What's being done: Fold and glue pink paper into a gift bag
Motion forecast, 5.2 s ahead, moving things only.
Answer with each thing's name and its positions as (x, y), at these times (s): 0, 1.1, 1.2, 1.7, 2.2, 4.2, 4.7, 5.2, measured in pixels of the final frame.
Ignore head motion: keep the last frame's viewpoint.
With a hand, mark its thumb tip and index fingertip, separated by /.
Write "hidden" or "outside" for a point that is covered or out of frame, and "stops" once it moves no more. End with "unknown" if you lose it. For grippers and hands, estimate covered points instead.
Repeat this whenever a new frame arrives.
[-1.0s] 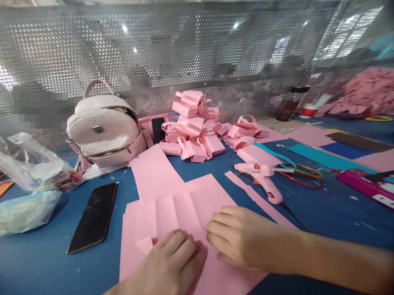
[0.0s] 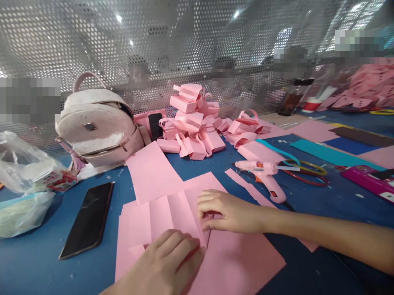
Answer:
left hand: (196, 264)/(204, 249) (191, 239)/(204, 238) (192, 242)/(205, 239) (193, 253)/(206, 238) (194, 256)/(205, 239) unknown
right hand: (199, 229)/(209, 226) (194, 220)/(203, 220) (193, 219)/(202, 219) (204, 221)/(199, 223) (226, 212)/(212, 211) (197, 236)/(203, 234) (194, 220)/(198, 217) (214, 225)/(213, 233)

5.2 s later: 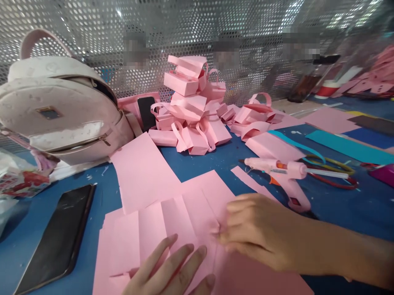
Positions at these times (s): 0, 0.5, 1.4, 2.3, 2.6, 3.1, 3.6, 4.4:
creased pink paper sheet: (163, 236) (165, 239) outside (198, 260) (204, 277) outside outside (194, 278)
left hand: (190, 289)/(212, 275) outside/(212, 275) outside outside/(194, 291) outside outside outside (145, 248)/(160, 223)

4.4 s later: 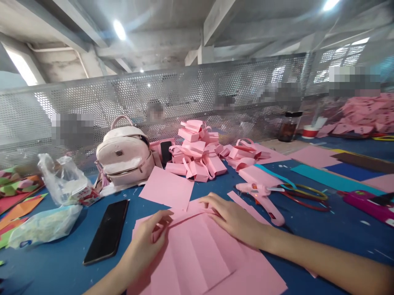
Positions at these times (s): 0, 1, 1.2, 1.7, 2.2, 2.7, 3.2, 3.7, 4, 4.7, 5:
creased pink paper sheet: (194, 250) (193, 267) (191, 265) (196, 260) (193, 250) (189, 249) (186, 242) (188, 238) (186, 241) (178, 233) (190, 245)
left hand: (166, 230)/(174, 217) (164, 224)/(161, 217) (162, 222)/(160, 214) (161, 233)/(165, 211) (158, 248)/(166, 215) (158, 246)/(167, 214) (161, 232)/(163, 208) (164, 234)/(165, 211) (167, 235)/(168, 210) (194, 238)/(202, 237) (181, 240)/(183, 225)
right hand: (211, 212)/(200, 207) (206, 208)/(218, 221) (206, 209)/(217, 220) (209, 202)/(216, 213) (208, 200)/(211, 208) (209, 219)/(198, 210) (211, 290)/(185, 234) (215, 263)/(189, 226) (219, 239)/(189, 226) (187, 234)/(168, 196) (201, 212)/(182, 198)

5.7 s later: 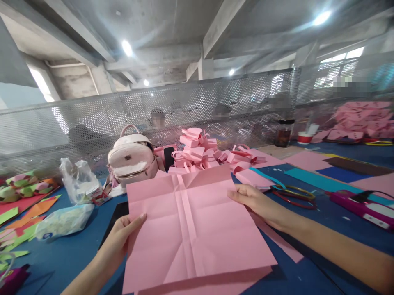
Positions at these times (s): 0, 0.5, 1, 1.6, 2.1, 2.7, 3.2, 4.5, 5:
creased pink paper sheet: (190, 229) (182, 245) (188, 237) (185, 225) (183, 235) (183, 235) (181, 233) (187, 253) (188, 251)
left hand: (150, 215)/(151, 226) (152, 220)/(149, 232) (160, 194)/(158, 172) (158, 208)/(153, 219) (162, 215)/(158, 219) (166, 221)/(166, 214) (166, 223)/(166, 219) (148, 240)/(170, 230) (148, 275)/(168, 259)
right hand: (224, 193)/(226, 200) (220, 209)/(210, 194) (201, 213)/(199, 211) (199, 205)/(196, 200) (198, 209)/(203, 214) (199, 209)/(204, 215) (201, 206)/(205, 210) (190, 228)/(176, 228) (178, 230)/(164, 228)

